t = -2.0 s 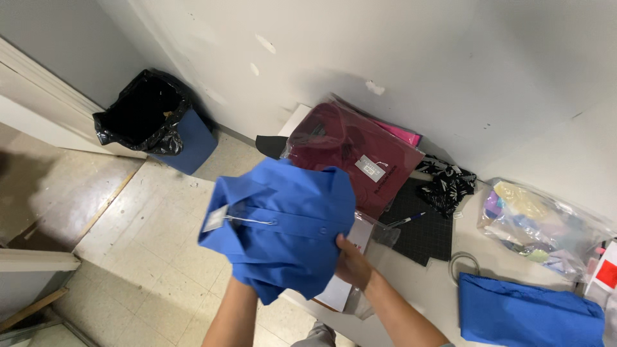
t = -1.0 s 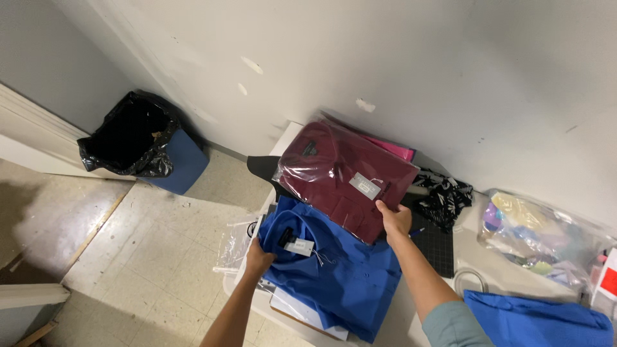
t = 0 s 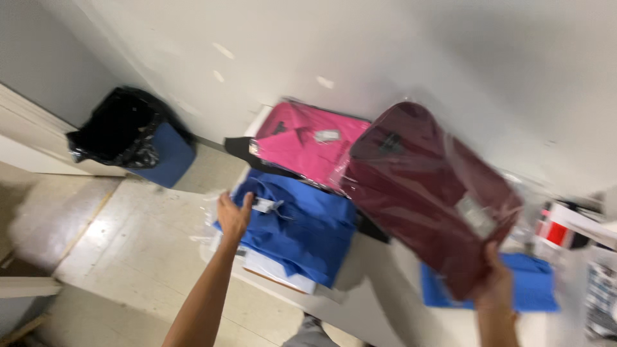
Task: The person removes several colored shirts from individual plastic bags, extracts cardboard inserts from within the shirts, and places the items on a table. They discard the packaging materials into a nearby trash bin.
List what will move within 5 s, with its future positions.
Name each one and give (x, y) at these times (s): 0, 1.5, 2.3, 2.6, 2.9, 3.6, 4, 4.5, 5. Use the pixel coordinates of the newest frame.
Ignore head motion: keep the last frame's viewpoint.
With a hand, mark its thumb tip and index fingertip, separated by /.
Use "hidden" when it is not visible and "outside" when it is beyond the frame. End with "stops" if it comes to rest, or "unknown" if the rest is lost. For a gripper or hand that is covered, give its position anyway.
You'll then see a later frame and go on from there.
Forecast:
maroon shirt: (429, 198) (381, 223) (365, 244) (360, 240) (359, 244) (355, 247) (360, 243) stops
clear plastic shirt bag with printed text: (429, 198) (375, 219) (359, 241) (355, 238) (354, 243) (351, 244) (356, 238) stops
white cardboard shirt insert: hidden (333, 151) (314, 205) (311, 206) (316, 205) stops
left hand: (251, 195)/(227, 195) (349, 245)/(354, 230) (376, 255)/(387, 231) (372, 252)/(380, 228) (367, 249)/(377, 234) (362, 281)/(375, 256) (369, 262)/(377, 248) (369, 265)/(378, 248) (370, 270)/(376, 245)
right hand: (492, 246)/(480, 234) (446, 233)/(452, 221) (417, 236)/(415, 237) (413, 238)/(412, 240) (419, 254)/(417, 247) (401, 260)/(396, 250) (409, 268)/(405, 262) (404, 280)/(407, 254) (397, 283)/(405, 286)

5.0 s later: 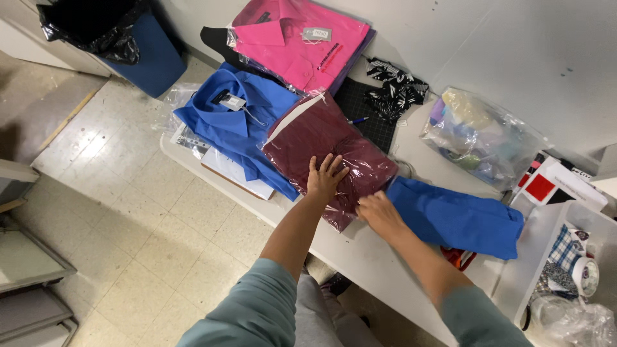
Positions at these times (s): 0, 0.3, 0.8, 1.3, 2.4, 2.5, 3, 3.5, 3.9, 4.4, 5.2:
maroon shirt: (328, 157) (329, 158) (330, 160) (341, 165) (367, 122) (334, 125) (327, 159) (320, 165) (323, 160) (318, 158) (327, 148)
clear plastic shirt bag with printed text: (328, 157) (329, 158) (330, 160) (327, 155) (224, 105) (223, 114) (210, 123) stops
white cardboard shirt insert: (292, 116) (292, 116) (293, 113) (293, 117) (314, 68) (289, 68) (283, 120) (288, 125) (289, 124) (286, 127) (291, 116)
left hand: (336, 193)/(347, 170) (334, 192)/(346, 168) (275, 129)/(268, 126) (262, 127)/(262, 131) (240, 140)/(245, 124) (254, 164)/(263, 153) (264, 149)/(258, 137) (277, 160)/(264, 155) (271, 154)/(262, 143) (270, 153)/(263, 144) (267, 152)/(268, 153)
right hand: (360, 210)/(367, 214) (378, 215)/(372, 212) (379, 197)/(381, 192) (370, 178)/(381, 176) (420, 149)/(417, 143) (383, 147)/(380, 142) (366, 173)/(394, 180) (314, 107)/(305, 80) (310, 103)/(307, 100) (305, 98)/(306, 102) (259, 136)/(256, 139)

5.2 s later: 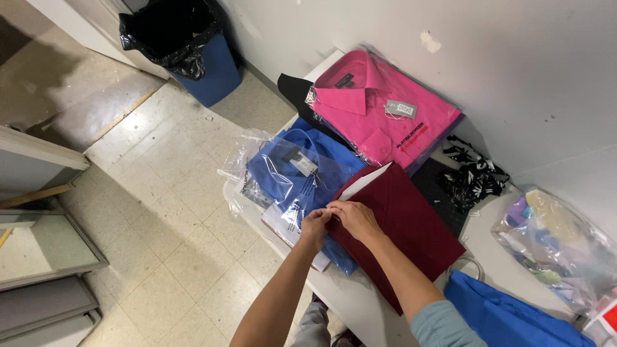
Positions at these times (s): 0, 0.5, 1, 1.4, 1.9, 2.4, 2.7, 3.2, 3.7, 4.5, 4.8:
maroon shirt: (400, 231) (397, 235) (401, 233) (405, 239) (393, 240) (394, 238) (405, 248) (412, 252) (413, 251) (399, 248) (395, 248)
white cardboard shirt insert: (362, 182) (363, 183) (368, 182) (369, 181) (370, 182) (354, 183) (358, 181) (356, 184) (369, 176) (348, 195) (348, 196)
left hand: (329, 211)/(329, 212) (330, 210)/(328, 211) (337, 204)/(332, 205) (352, 198)/(353, 198) (345, 194)/(338, 192) (334, 182)/(331, 185) (337, 187)/(330, 181) (361, 206)/(353, 197) (354, 189)/(354, 187) (337, 217)/(329, 203) (350, 232)/(341, 212)
right hand: (332, 207)/(327, 207) (328, 221)/(329, 209) (341, 192)/(332, 206) (365, 184)/(364, 201) (359, 192)/(365, 193) (458, 250)/(466, 231) (459, 246)/(477, 247) (364, 223)/(373, 217) (365, 221)/(373, 219) (365, 181)/(366, 173) (356, 185)/(361, 176)

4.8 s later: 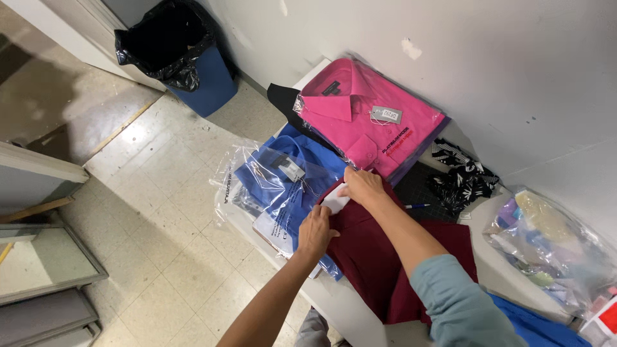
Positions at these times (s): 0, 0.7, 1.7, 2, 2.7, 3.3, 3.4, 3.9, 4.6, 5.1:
maroon shirt: (381, 251) (381, 254) (412, 244) (396, 248) (401, 244) (402, 245) (403, 247) (393, 254) (393, 221) (393, 230)
white cardboard shirt insert: (335, 200) (338, 199) (359, 200) (359, 200) (351, 197) (366, 192) (364, 190) (381, 184) (420, 180) (470, 210)
left hand: (338, 236)/(328, 216) (336, 228)/(336, 222) (304, 237)/(307, 251) (333, 239)/(331, 234) (348, 260)/(351, 236) (346, 257)/(343, 240) (347, 256)/(346, 240) (362, 260)/(364, 263) (354, 237)/(373, 215) (358, 242)/(365, 231)
right hand: (341, 189)/(347, 180) (350, 209)/(354, 177) (474, 185)/(476, 184) (394, 213)/(390, 206) (368, 208)/(379, 214) (389, 199)/(396, 208) (388, 194)/(394, 203) (398, 178)/(403, 191) (423, 159)/(420, 171) (461, 172)/(461, 181)

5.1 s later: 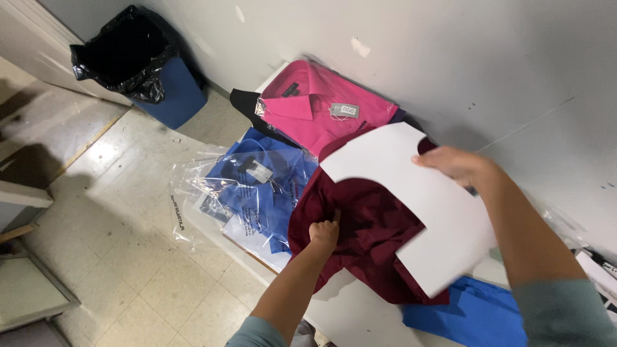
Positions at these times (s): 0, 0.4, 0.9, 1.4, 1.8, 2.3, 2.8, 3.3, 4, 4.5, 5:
maroon shirt: (366, 227) (359, 238) (340, 238) (345, 230) (385, 216) stops
clear plastic shirt bag with printed text: (234, 200) (234, 200) (234, 200) (234, 200) (234, 200) (234, 200) (234, 200) (232, 178) (234, 203) (225, 254) (202, 265)
white cardboard shirt insert: (424, 198) (423, 230) (409, 229) (429, 231) (363, 219) (196, 241) (224, 214) (251, 212) (216, 217) (203, 274) (170, 270)
left hand: (328, 240)/(335, 229) (333, 244)/(337, 209) (356, 176)/(354, 149) (348, 163)/(344, 161) (361, 236)/(361, 240) (191, 246)/(198, 249) (225, 217)/(227, 226) (254, 227)/(260, 234) (221, 223)/(225, 218) (200, 268)/(219, 268) (180, 264)/(186, 262)
right hand: (413, 163)/(416, 172) (437, 213)/(439, 223) (421, 216)/(423, 227) (452, 229)/(449, 240) (383, 210)/(381, 211) (330, 184)/(313, 193) (322, 217)/(324, 201) (267, 183)/(283, 151) (239, 209)/(243, 211) (209, 278)/(204, 274) (184, 288)/(183, 275)

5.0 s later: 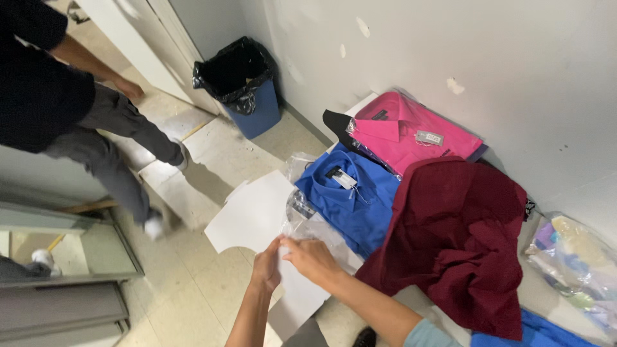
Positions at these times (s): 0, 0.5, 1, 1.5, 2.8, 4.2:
blue collared shirt with tag: (352, 198) (352, 198) (346, 188) (359, 190) (416, 167) (412, 172)
clear plastic shirt bag with printed text: (313, 236) (252, 218) (274, 210) (284, 215) (364, 185) (367, 190)
white cardboard shirt insert: (275, 241) (238, 227) (257, 223) (260, 228) (338, 198) (334, 205)
left hand: (284, 237)/(287, 237) (242, 216)/(247, 220) (261, 214)/(268, 219) (265, 223)/(270, 230) (349, 195)/(333, 215) (323, 190)/(294, 205)
right hand: (286, 256)/(288, 245) (324, 218)/(336, 201) (374, 180)/(375, 180) (314, 210)/(333, 194) (453, 173)/(450, 173) (439, 177)/(435, 179)

